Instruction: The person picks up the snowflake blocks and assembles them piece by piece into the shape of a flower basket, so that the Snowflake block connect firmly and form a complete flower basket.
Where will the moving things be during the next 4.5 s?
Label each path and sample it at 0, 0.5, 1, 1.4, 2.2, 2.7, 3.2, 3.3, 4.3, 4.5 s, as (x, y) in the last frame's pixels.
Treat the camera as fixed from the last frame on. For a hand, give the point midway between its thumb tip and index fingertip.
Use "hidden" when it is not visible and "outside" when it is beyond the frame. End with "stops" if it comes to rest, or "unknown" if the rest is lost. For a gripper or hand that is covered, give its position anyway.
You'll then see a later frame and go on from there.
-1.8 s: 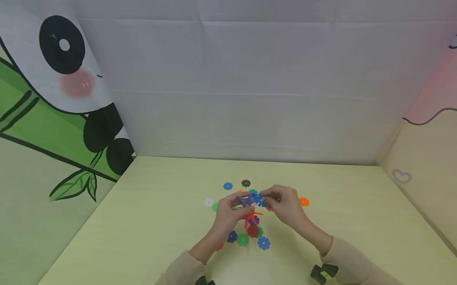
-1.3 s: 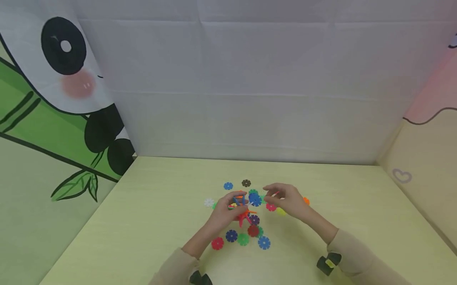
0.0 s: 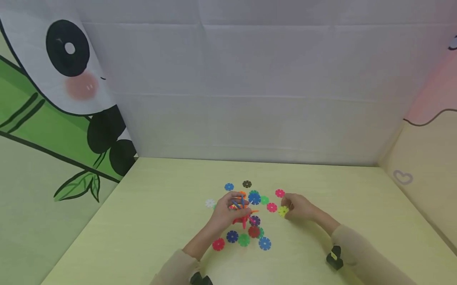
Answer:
blue snowflake block: (255, 199) (253, 192) (253, 191) (251, 190) (252, 190) (253, 189) (246, 199) (243, 198) (240, 196) (241, 194)
yellow snowflake block: (283, 211) (265, 201) (264, 200) (262, 198) (261, 199) (262, 197) (258, 201) (255, 200) (253, 197) (253, 194)
orange snowflake block: (305, 203) (305, 203) (305, 203) (305, 203) (305, 203) (305, 203) (305, 203) (304, 202) (295, 200) (275, 200)
right hand: (276, 210) (258, 201) (256, 198) (257, 196) (255, 196) (255, 196) (257, 197) (269, 194) (287, 199) (268, 198)

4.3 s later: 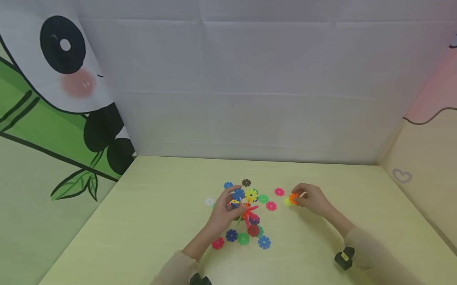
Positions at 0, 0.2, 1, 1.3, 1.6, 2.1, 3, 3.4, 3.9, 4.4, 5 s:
blue snowflake block: (239, 195) (240, 193) (240, 191) (238, 191) (238, 191) (239, 201) (233, 204) (233, 201) (234, 196) (233, 207) (231, 205)
yellow snowflake block: (251, 196) (252, 193) (251, 192) (250, 191) (249, 191) (248, 197) (243, 199) (243, 196) (243, 190) (240, 196) (238, 196)
orange snowflake block: (293, 199) (274, 198) (261, 200) (259, 199) (257, 199) (258, 202) (253, 203) (254, 200) (255, 193) (251, 193) (250, 194)
pink snowflake block: (271, 206) (271, 206) hidden hidden hidden hidden (271, 206) (272, 205) (263, 202) (260, 199) (258, 200)
right hand: (286, 197) (267, 197) (253, 197) (251, 198) (250, 198) (252, 199) (262, 205) (263, 203) (256, 199) (255, 197) (251, 199)

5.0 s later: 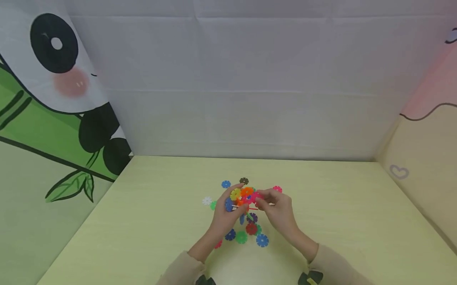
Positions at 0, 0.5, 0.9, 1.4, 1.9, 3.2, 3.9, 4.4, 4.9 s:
multicolored snowflake block assembly: (242, 203) (245, 208) (239, 207) (238, 207) (239, 204) (242, 200) (245, 211) (237, 212) (238, 211)
orange snowflake block: (247, 192) (247, 196) (240, 194) (239, 195) (239, 191) (242, 190) (237, 203) (228, 204) (229, 203)
pink snowflake block: (256, 198) (257, 198) (250, 198) (249, 199) (250, 195) (252, 191) (246, 198) (236, 199) (237, 197)
yellow snowflake block: hidden hidden (287, 201) (286, 199) (277, 199) (259, 196) (255, 198) (247, 201) (249, 201)
left hand: (239, 193) (241, 199) (234, 198) (232, 199) (233, 195) (238, 193) (241, 198) (232, 199) (233, 199)
right hand: (248, 197) (249, 197) (275, 192) (278, 198) (269, 197) (251, 195) (248, 196) (270, 187) (271, 190)

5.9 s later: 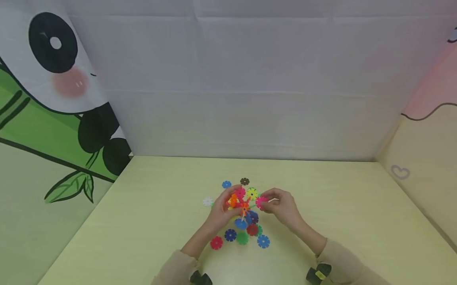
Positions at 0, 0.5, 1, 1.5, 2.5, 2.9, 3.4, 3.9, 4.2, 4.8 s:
orange snowflake block: (233, 201) (235, 202) (236, 204) (225, 211) (227, 207) (232, 208) (237, 214) stops
pink snowflake block: (240, 193) (241, 193) (241, 194) (227, 203) (229, 198) (233, 197) (237, 202) (237, 201) stops
yellow snowflake block: (251, 194) (252, 192) (252, 192) (237, 198) (239, 194) (242, 191) (246, 195) (245, 192) stops
pink snowflake block: (261, 203) (262, 200) (261, 197) (249, 200) (251, 195) (253, 193) (257, 196) (256, 193) stops
light blue snowflake block: (264, 241) (264, 241) (264, 241) (264, 241) (264, 203) (264, 201) (264, 203) (265, 201) stops
right hand: (254, 200) (253, 199) (253, 196) (252, 210) (257, 202) (257, 199) stops

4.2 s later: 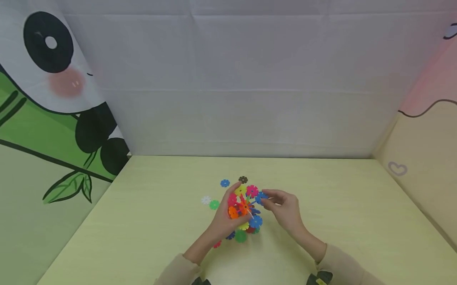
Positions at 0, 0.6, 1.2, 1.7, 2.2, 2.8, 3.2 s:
multicolored snowflake block assembly: (245, 208) (245, 206) (248, 211) (234, 216) (223, 215) (236, 213) (243, 213)
yellow snowflake block: (241, 190) (241, 189) (238, 198) (221, 205) (210, 204) (223, 203) (230, 203)
pink snowflake block: (252, 191) (253, 191) (250, 193) (231, 198) (220, 199) (232, 197) (240, 196)
light blue snowflake block: (261, 198) (261, 197) (259, 199) (242, 201) (230, 201) (243, 199) (251, 197)
purple snowflake block: (251, 216) (251, 216) (251, 216) (251, 216) (250, 217) (258, 211) (261, 206)
left hand: (240, 197) (240, 197) (237, 195) (226, 201) (215, 201) (227, 199) (234, 198)
right hand: (255, 196) (254, 196) (252, 197) (246, 211) (244, 217) (253, 210) (257, 205)

